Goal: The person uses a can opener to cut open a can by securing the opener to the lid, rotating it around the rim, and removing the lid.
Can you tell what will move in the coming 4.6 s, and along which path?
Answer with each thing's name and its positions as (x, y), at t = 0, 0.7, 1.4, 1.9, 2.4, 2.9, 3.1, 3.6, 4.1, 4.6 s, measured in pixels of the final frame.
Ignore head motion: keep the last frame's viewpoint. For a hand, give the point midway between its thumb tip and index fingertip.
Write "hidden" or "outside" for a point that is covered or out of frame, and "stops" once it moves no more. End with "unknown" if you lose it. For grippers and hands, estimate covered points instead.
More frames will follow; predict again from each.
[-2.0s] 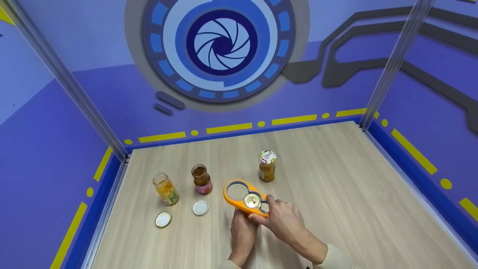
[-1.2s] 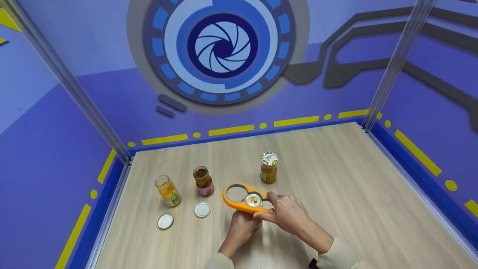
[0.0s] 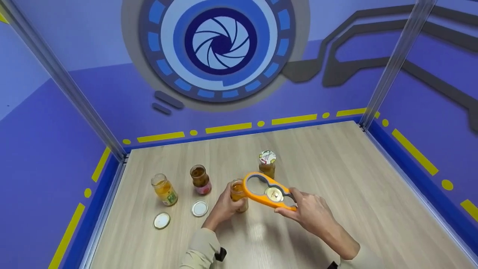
orange jar opener: (270, 192) (275, 196) (276, 198) (277, 199) (273, 202) (266, 208) (263, 214) (254, 229) (253, 232) (255, 232)
gold lid with white underside: (274, 194) (280, 199) (281, 200) (282, 201) (278, 204) (270, 210) (267, 216) (260, 228) (259, 233) (260, 233)
green-labelled glass jar of orange fruit: (239, 196) (234, 183) (232, 173) stops
left hand: (246, 193) (238, 181) (237, 171) (235, 169) (232, 178) (250, 202) (258, 210) (261, 220) (263, 226) (265, 229)
right hand: (284, 204) (289, 209) (291, 210) (292, 211) (289, 214) (281, 220) (278, 224) (271, 236) stops

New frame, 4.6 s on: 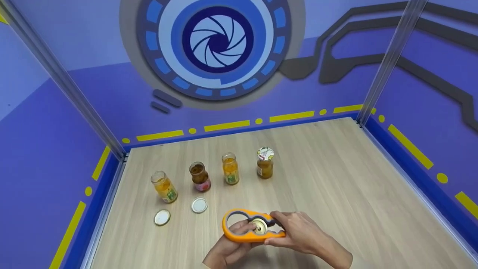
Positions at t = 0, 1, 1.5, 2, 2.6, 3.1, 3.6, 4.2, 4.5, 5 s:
orange jar opener: (254, 226) (269, 210) (282, 201) (290, 198) (296, 195) (302, 191) (307, 187) (312, 185) (314, 184) (310, 177)
gold lid with white underside: (258, 226) (237, 210) (229, 198) (235, 195) (235, 199) (235, 198) (232, 200) stops
left hand: (263, 223) (240, 210) (238, 197) (242, 195) (241, 198) (243, 193) (256, 174) (262, 165) (266, 161) (268, 164)
right hand: (269, 232) (285, 219) (295, 211) (303, 207) (308, 205) (314, 201) (319, 199) (323, 197) (326, 195) (322, 189)

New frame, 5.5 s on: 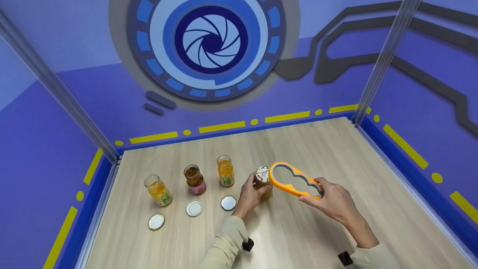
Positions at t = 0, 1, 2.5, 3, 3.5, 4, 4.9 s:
orange jar opener: (296, 182) (270, 195) (263, 206) (262, 206) (260, 204) (260, 205) (257, 219)
glass jar of dark yellow preserve: (263, 185) (266, 214) (265, 223) (265, 224) hidden hidden hidden
white patterned lid: (263, 174) (267, 200) (267, 206) (266, 206) (265, 207) (265, 207) (263, 217)
left hand: (268, 181) (269, 207) (271, 212) stops
right hand: (308, 193) (284, 203) (279, 205) (277, 211) (275, 215) (276, 215) (274, 220)

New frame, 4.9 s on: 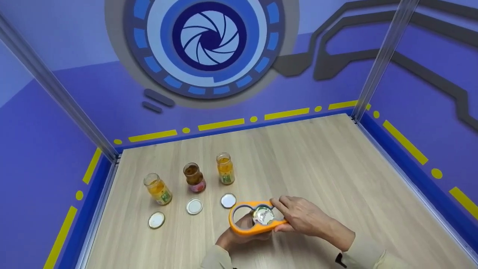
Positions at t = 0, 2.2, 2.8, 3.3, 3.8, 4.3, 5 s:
orange jar opener: (258, 217) (255, 209) (256, 210) (256, 210) (268, 195) (287, 186) (300, 182)
glass jar of dark yellow preserve: hidden hidden hidden hidden (260, 218) (258, 207) (254, 183)
white patterned lid: (263, 215) (260, 211) (261, 212) (261, 210) (273, 196) (293, 189) (305, 184)
left hand: (272, 221) (259, 212) (268, 217) (269, 218) (267, 216) (265, 207) (259, 184)
right hand: (274, 218) (270, 220) (272, 219) (272, 217) (285, 205) (303, 199) (314, 196)

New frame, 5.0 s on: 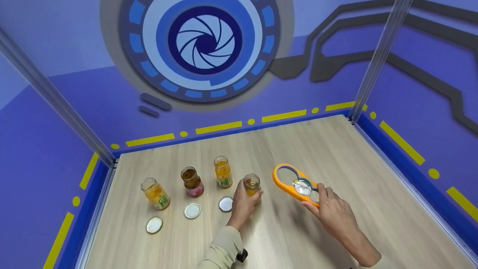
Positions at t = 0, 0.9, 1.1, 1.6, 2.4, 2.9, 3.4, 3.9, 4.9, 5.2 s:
orange jar opener: (297, 185) (303, 184) (301, 185) (296, 185) (277, 199) (271, 210) (267, 218) (266, 222) (287, 218) (292, 225)
glass jar of dark yellow preserve: (252, 186) (251, 168) (252, 165) stops
white patterned lid: (302, 187) (308, 187) (306, 187) (301, 187) (282, 200) (276, 210) (273, 219) (272, 222) (243, 212) (237, 201)
left hand: (257, 186) (253, 172) (250, 172) (260, 180) (274, 193) (277, 203) (277, 214) (276, 218) (246, 204) (243, 197)
right hand: (312, 199) (317, 198) (315, 198) (311, 198) (293, 208) (286, 216) (281, 223) (279, 227) (298, 223) (304, 229)

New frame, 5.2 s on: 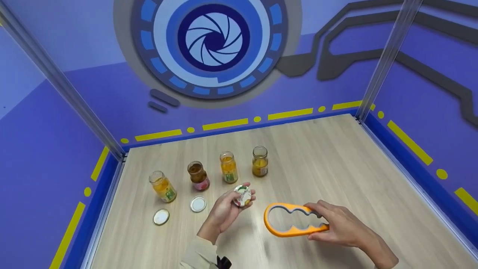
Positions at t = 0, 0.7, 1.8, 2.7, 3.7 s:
orange jar opener: (296, 220) (302, 229) (301, 237) (298, 241) (293, 241)
white patterned lid: (242, 196) (247, 187) (260, 183) (265, 187) (265, 189)
left hand: (248, 191) (251, 181) (267, 183) (270, 187) (271, 191)
right hand: (307, 224) (314, 233) (313, 240) (309, 243) (304, 244)

